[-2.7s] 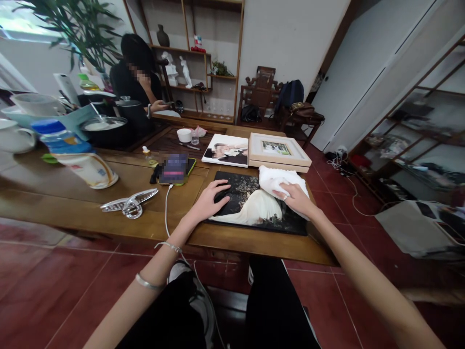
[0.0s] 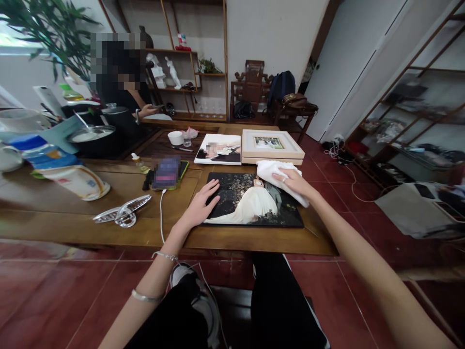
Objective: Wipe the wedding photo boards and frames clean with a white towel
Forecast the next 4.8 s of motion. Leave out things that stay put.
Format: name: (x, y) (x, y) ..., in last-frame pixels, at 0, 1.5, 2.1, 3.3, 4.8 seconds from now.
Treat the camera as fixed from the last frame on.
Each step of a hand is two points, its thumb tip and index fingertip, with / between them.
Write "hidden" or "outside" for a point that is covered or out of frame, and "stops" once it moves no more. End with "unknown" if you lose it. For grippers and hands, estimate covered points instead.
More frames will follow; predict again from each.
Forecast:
white towel: (282, 178) (283, 211) (281, 197) (268, 210) (259, 218)
right hand: (273, 175)/(274, 181) (282, 223)/(289, 230) (272, 201)/(281, 211) (259, 223)/(265, 230) (264, 247)/(243, 247)

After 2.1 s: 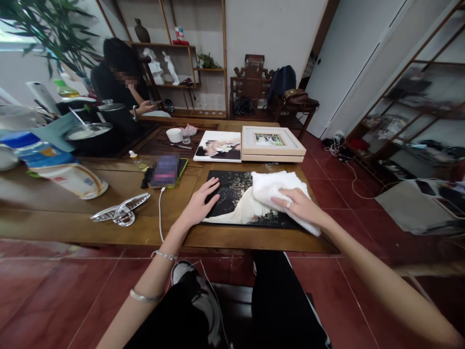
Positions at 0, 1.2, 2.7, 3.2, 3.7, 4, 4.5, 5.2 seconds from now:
white towel: (282, 194) (268, 208) (259, 215) (250, 172) (258, 214) (256, 175) (252, 213) (239, 196)
left hand: (221, 195)/(223, 183) (221, 195)/(223, 184) (220, 194)/(223, 183) (220, 195)/(223, 183) (220, 194)/(222, 183) (220, 194)/(223, 183) (216, 194)/(223, 183) (209, 186)/(214, 174)
right hand: (272, 199)/(281, 208) (259, 220)/(265, 228) (264, 244)/(243, 244) (243, 184)/(232, 182) (263, 244)/(243, 246) (251, 187)/(240, 187) (258, 247)/(241, 250) (234, 219)/(220, 214)

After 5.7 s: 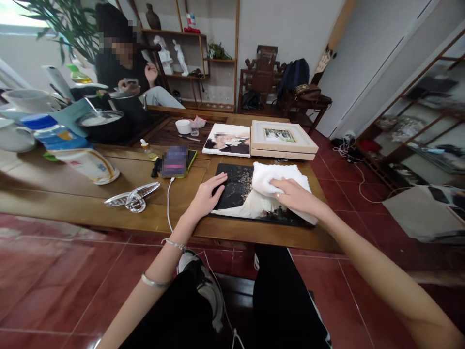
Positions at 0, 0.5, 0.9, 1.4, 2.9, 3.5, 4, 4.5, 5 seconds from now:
white towel: (282, 184) (240, 163) (291, 172) (302, 214) (288, 172) (295, 212) (289, 176) (294, 208) (287, 181)
right hand: (277, 194)/(265, 192) (234, 171)/(223, 168) (287, 179)/(280, 177) (323, 243)/(306, 241) (287, 175)/(280, 173) (312, 240)/(290, 238) (285, 195)/(272, 190) (298, 237)/(281, 234) (285, 201)/(271, 196)

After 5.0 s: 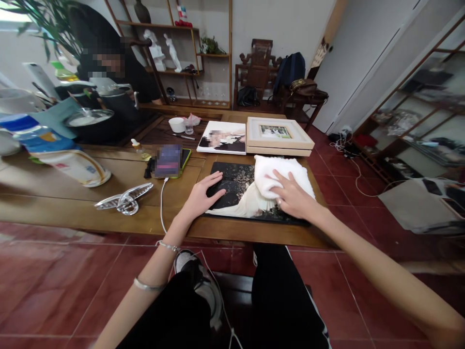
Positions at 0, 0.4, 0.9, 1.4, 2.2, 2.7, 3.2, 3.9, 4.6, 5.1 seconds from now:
white towel: (283, 178) (291, 215) (268, 180) (260, 177) (262, 189) (241, 192) (271, 179) (270, 167) (301, 210) (291, 171)
left hand: (227, 190)/(226, 177) (227, 190)/(226, 177) (226, 190)/(226, 177) (226, 190)/(227, 177) (222, 186)/(229, 177) (215, 180)/(223, 168) (224, 187)/(229, 176) stops
right hand: (281, 198)/(267, 194) (298, 249)/(278, 246) (262, 200)/(247, 195) (254, 195)/(239, 190) (260, 212)/(244, 208) (232, 216)/(220, 209) (265, 196)/(250, 192) (265, 177)/(253, 174) (309, 238)/(290, 237) (291, 184)/(278, 181)

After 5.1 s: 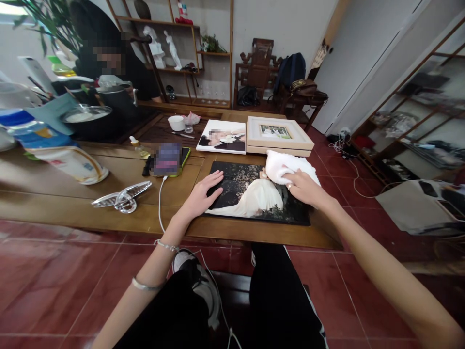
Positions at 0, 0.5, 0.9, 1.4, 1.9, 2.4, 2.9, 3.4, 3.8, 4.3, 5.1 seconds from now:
white towel: (291, 171) (301, 220) (287, 170) (292, 209) (280, 178) (276, 207) (265, 172) (264, 212) (256, 182) (257, 194) (274, 183)
right hand: (290, 184)/(277, 181) (311, 256)/(294, 259) (286, 181)/(274, 182) (294, 240)/(278, 239) (275, 193)/(261, 189) (273, 237)/(257, 234) (258, 184)/(245, 179) (266, 245)/(244, 240) (256, 201)/(240, 199) (253, 219)/(237, 216) (265, 200)/(251, 192)

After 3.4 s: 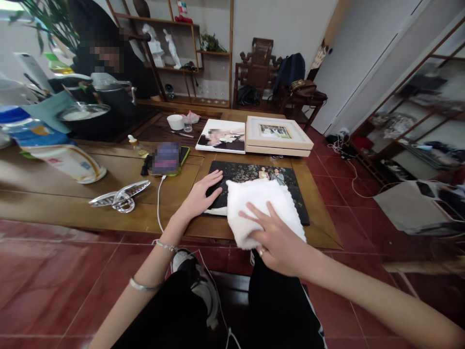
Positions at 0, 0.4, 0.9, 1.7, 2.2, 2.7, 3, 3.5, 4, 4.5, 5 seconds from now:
white towel: (264, 211) (256, 182) (256, 193) (274, 183) (299, 192) (239, 194) (261, 204) (231, 162) (283, 166) (295, 216) (286, 168)
left hand: (224, 188)/(226, 176) (224, 188)/(226, 176) (224, 187)/(227, 176) (223, 187)/(227, 176) (224, 187)/(227, 176) (211, 178)/(220, 167) (222, 185)/(226, 173) (224, 189)/(228, 181) stops
right hand: (266, 244)/(244, 239) (256, 200)/(240, 199) (253, 219)/(237, 215) (265, 200)/(250, 192) (291, 209)/(277, 203) (226, 219)/(214, 214) (260, 230)/(240, 225) (221, 168)/(212, 167) (279, 177)/(266, 175) (306, 248)/(292, 252) (283, 183)/(270, 179)

